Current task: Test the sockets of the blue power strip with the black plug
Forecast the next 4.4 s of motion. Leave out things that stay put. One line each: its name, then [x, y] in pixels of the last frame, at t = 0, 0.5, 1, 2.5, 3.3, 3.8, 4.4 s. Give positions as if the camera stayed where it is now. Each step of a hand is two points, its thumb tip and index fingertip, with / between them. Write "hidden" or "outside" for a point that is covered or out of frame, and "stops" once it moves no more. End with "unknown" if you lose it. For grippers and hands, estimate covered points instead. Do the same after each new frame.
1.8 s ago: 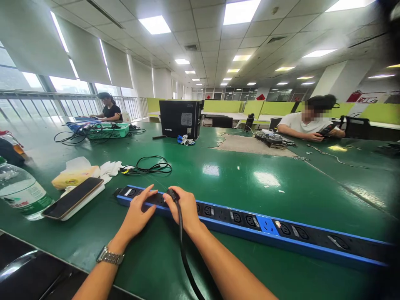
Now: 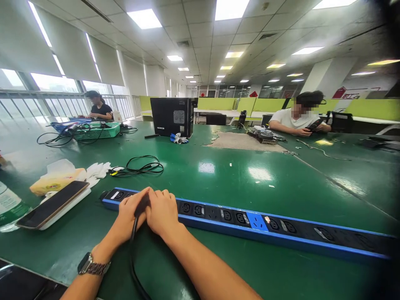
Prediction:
black plug with thick black cord: [144, 203] [142, 178] [388, 238] outside [214, 214] [352, 228] outside
left hand: [146, 210]/[150, 190] [150, 182]/[148, 172] [399, 247]/[390, 233] [206, 228]/[200, 200] [211, 223]/[217, 206] [349, 230]/[353, 220] outside/[394, 237]
right hand: [148, 207]/[149, 192] [324, 260]/[318, 246] outside outside [232, 236]/[234, 206] [379, 267]/[398, 249] outside

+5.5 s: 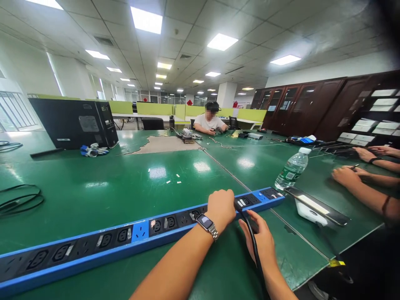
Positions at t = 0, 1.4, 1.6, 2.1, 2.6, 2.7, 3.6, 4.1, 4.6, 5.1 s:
black plug with thick black cord: [237, 206] [82, 251] [84, 250] [206, 205] [235, 209] [237, 207] [186, 204] [81, 249] [89, 234] [81, 237]
left hand: [230, 205]/[230, 200] [75, 267]/[79, 232] [76, 267]/[92, 232] [209, 209]/[206, 199] [229, 207]/[232, 203] [229, 206]/[230, 202] [71, 269]/[80, 229] [51, 278]/[57, 241] stops
right hand: [241, 218]/[247, 210] [76, 250]/[83, 245] [88, 264]/[89, 236] [227, 218]/[241, 201] [231, 218]/[239, 203] [232, 217]/[238, 203] [177, 207]/[186, 197] [72, 246]/[86, 234] [71, 241]/[86, 241] [63, 246]/[78, 248]

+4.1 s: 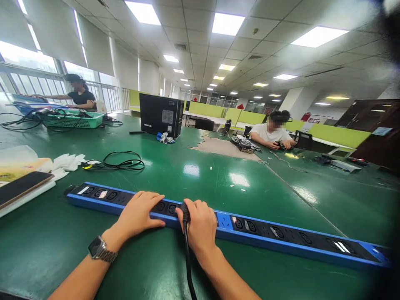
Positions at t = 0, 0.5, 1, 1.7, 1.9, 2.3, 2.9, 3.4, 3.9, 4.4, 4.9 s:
black plug with thick black cord: [185, 212] [191, 204] [189, 204] [192, 210] [189, 212] [300, 224] [341, 247] [339, 224] [187, 209] stops
left hand: [163, 221]/[165, 198] [164, 222]/[165, 198] [164, 222]/[166, 198] [187, 216]/[196, 195] [191, 214]/[195, 204] [308, 230]/[301, 218] [340, 257]/[335, 238] [173, 222]/[174, 198] stops
right hand: [181, 207]/[186, 203] [182, 203]/[187, 208] [181, 205]/[185, 211] [185, 245]/[191, 193] [217, 232]/[227, 198] [366, 262]/[367, 262] [352, 259]/[355, 248] [322, 226]/[316, 216] [182, 210]/[184, 207] [183, 210]/[187, 208] [183, 210]/[187, 209]

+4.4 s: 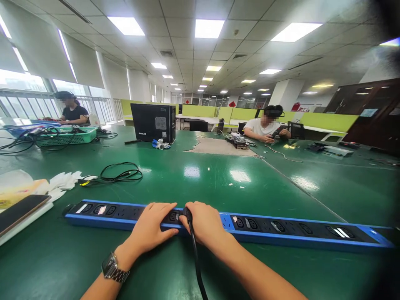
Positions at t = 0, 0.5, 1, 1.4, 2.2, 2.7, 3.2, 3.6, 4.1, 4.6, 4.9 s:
black plug with thick black cord: [188, 214] [188, 213] [188, 214] [318, 223] [333, 228] [314, 213] [338, 229] [341, 233] [255, 217] [187, 216] [190, 214]
left hand: [175, 229]/[178, 204] [175, 228]/[176, 206] [193, 217]/[199, 207] [321, 228]/[319, 221] [327, 227]/[327, 223] [325, 220]/[314, 216] [326, 227]/[324, 222] [343, 259]/[335, 221] [157, 223]/[153, 201] [159, 227]/[157, 203] [195, 217]/[200, 207]
right hand: [184, 216]/[188, 214] [184, 216]/[188, 215] [267, 249]/[268, 227] [345, 287]/[344, 273] [342, 288]/[342, 275] [344, 287]/[344, 275] [343, 284]/[345, 275] [343, 259]/[354, 244] [245, 216]/[243, 210] [183, 214]/[186, 212] [227, 238]/[230, 213]

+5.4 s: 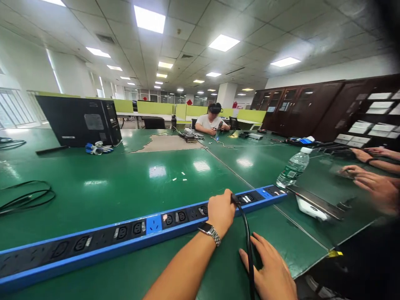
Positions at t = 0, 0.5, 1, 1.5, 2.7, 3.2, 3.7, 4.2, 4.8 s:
black plug with thick black cord: [234, 199] [240, 203] [169, 219] [155, 225] [201, 216] [157, 223] [155, 221] [159, 223] [200, 212]
left hand: [235, 202]/[231, 198] [239, 208]/[237, 197] [123, 250]/[125, 219] [144, 239]/[149, 211] [197, 218]/[199, 206] [124, 254]/[129, 224] [130, 244]/[133, 221] [160, 222]/[169, 212] [196, 212]/[200, 210]
right hand: [243, 251]/[246, 239] [237, 210]/[237, 195] [165, 219]/[165, 212] [157, 237]/[162, 206] [194, 221]/[193, 201] [149, 224]/[152, 217] [150, 220]/[154, 219] [207, 217]/[210, 203] [211, 219]/[214, 202]

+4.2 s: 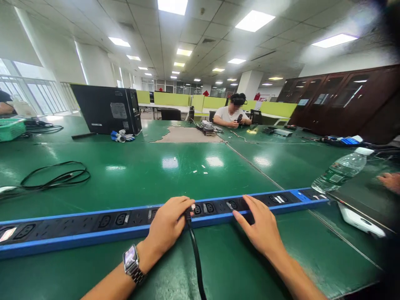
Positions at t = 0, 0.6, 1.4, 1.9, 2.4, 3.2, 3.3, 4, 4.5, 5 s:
black plug with thick black cord: [188, 212] [228, 206] [223, 201] [227, 205] [143, 212] [179, 201] [211, 200] [229, 206] [146, 210] [143, 208]
left hand: [189, 211]/[197, 202] [224, 206]/[227, 204] [223, 201]/[222, 202] [199, 227]/[201, 193] [124, 234]/[126, 207] [188, 205]/[187, 188] [217, 203]/[214, 189] [201, 234]/[200, 193] [136, 231]/[136, 206] [136, 233]/[135, 207]
right hand: [234, 212]/[237, 198] [238, 215]/[242, 198] [238, 215]/[241, 198] [224, 212]/[224, 196] [133, 214]/[138, 218] [233, 213]/[235, 198] [231, 213]/[233, 198] [226, 212]/[225, 198] [135, 212]/[140, 212] [136, 209]/[143, 211]

